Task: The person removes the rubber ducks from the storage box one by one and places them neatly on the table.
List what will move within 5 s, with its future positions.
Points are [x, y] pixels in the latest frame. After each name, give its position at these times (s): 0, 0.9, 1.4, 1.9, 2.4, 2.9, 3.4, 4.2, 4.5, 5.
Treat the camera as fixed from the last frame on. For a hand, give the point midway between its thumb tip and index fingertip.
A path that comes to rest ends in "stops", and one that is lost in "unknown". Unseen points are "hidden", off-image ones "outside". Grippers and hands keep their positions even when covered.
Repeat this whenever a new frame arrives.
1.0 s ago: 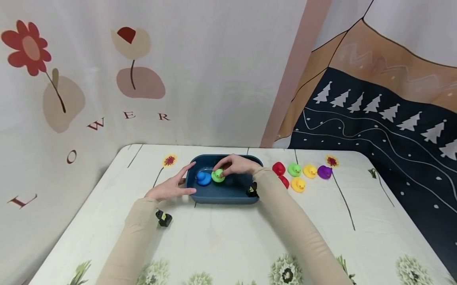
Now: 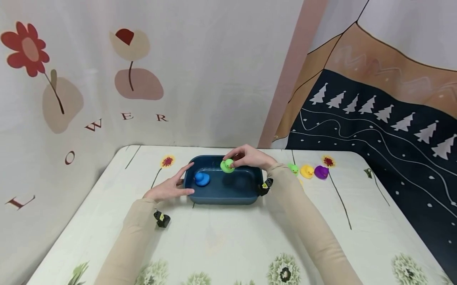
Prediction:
green rubber duck: [227, 165] [245, 171] [257, 177] [276, 179] [298, 181] [311, 181] [312, 184] stops
right hand: [220, 164] [239, 168] [252, 174] [271, 176] [292, 178] [307, 178] [308, 182] [302, 183] [302, 174] [282, 168]

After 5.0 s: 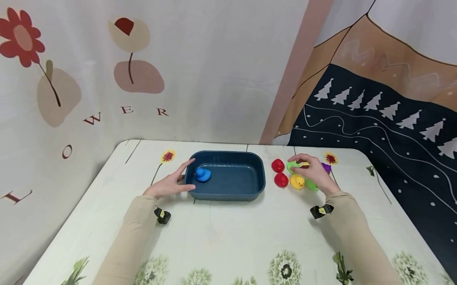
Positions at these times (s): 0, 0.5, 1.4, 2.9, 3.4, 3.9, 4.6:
right hand: [285, 165] [266, 164] [237, 162] [208, 161] [199, 168] [196, 170] [195, 177]

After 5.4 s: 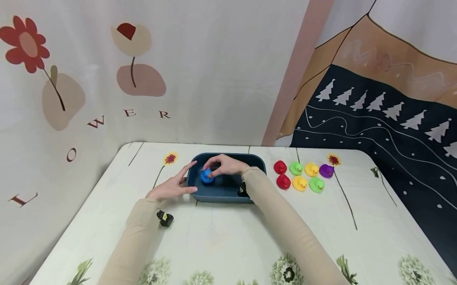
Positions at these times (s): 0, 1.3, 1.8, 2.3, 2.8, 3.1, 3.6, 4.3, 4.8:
blue rubber duck: [207, 176] [223, 163] [235, 166] [250, 168] [265, 169] [273, 170] [287, 172] [309, 169] [323, 174]
right hand: [199, 174] [216, 161] [229, 162] [244, 164] [261, 165] [270, 167] [283, 170] [305, 167] [319, 171]

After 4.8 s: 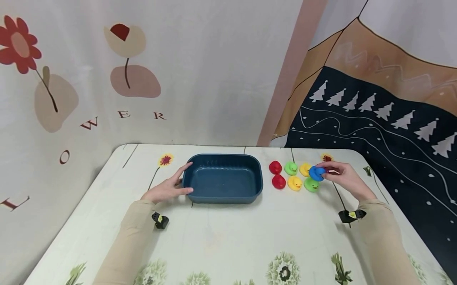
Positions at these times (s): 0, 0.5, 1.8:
blue rubber duck: [317, 173] [324, 177] [327, 184]
right hand: [314, 170] [322, 174] [324, 181]

